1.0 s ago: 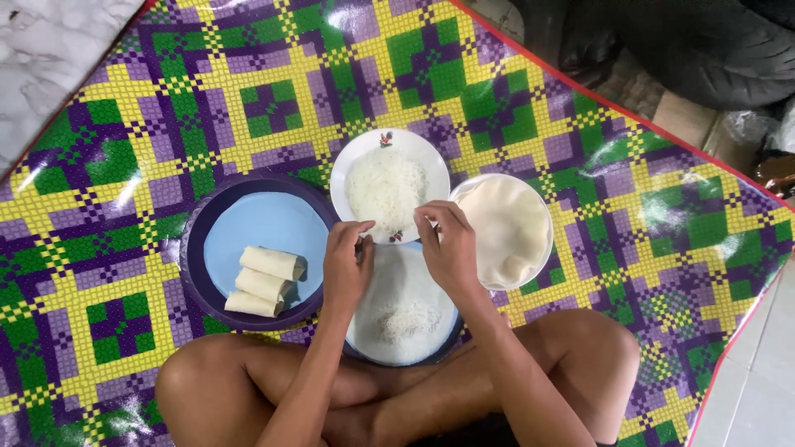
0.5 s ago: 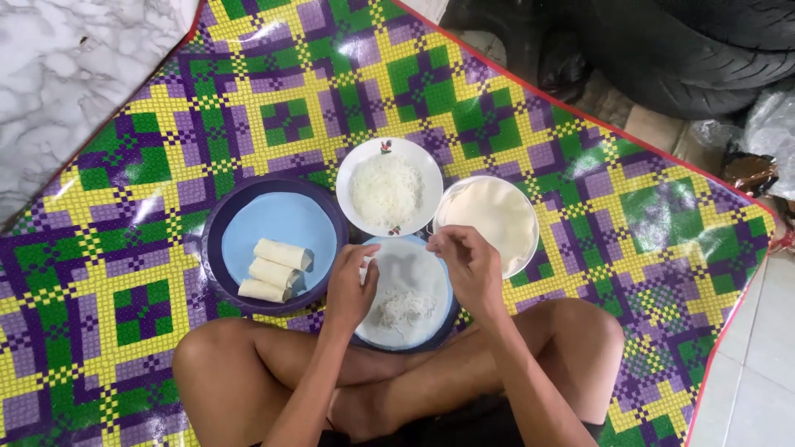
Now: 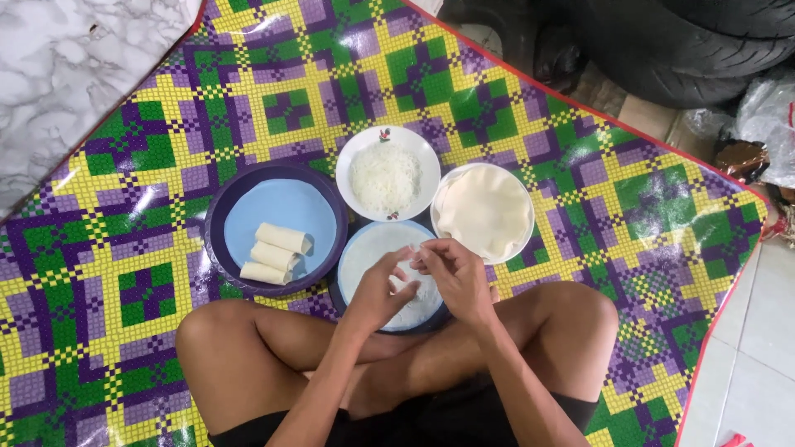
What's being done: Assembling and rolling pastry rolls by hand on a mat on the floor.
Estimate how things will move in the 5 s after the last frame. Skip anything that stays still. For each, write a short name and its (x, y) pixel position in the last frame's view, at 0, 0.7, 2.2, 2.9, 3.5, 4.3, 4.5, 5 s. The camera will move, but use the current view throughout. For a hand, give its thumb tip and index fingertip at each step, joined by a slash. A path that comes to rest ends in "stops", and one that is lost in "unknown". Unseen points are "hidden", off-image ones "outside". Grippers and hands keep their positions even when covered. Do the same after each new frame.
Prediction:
pinch of white shredded filling: (416, 257) (398, 275) (397, 286) (397, 285) hidden hidden hidden hidden
pinch of white shredded filling: hidden hidden hidden hidden (402, 198) (408, 203) (408, 217) (413, 255)
left hand: (417, 283)/(416, 248) (390, 263)/(388, 263) (390, 291)/(389, 282) (386, 238)/(380, 244) (381, 206)/(381, 204) (408, 226)/(388, 182) (413, 230)/(410, 210) (410, 253)/(414, 251)
right hand: (423, 252)/(419, 249) (415, 267)/(414, 269) (411, 289)/(399, 278) (414, 242)/(411, 231) (412, 200)/(411, 205) (411, 200)/(409, 203) (412, 216)/(412, 220) (430, 266)/(417, 259)

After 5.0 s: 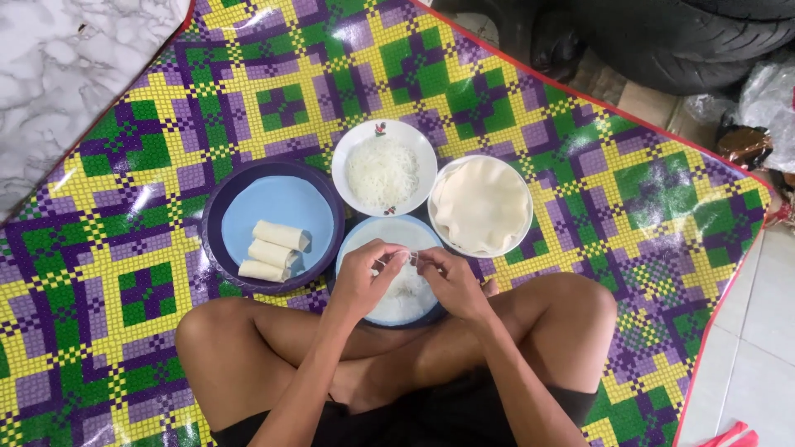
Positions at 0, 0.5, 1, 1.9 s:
pinch of white shredded filling: (410, 257) (400, 265) (398, 283) (392, 280)
left hand: (405, 256)/(410, 254) (394, 259)/(399, 257) (390, 289)/(386, 280) (386, 286)/(384, 276)
right hand: (427, 268)/(414, 261) (418, 263)/(405, 260) (416, 282)/(407, 275) (404, 283)/(398, 276)

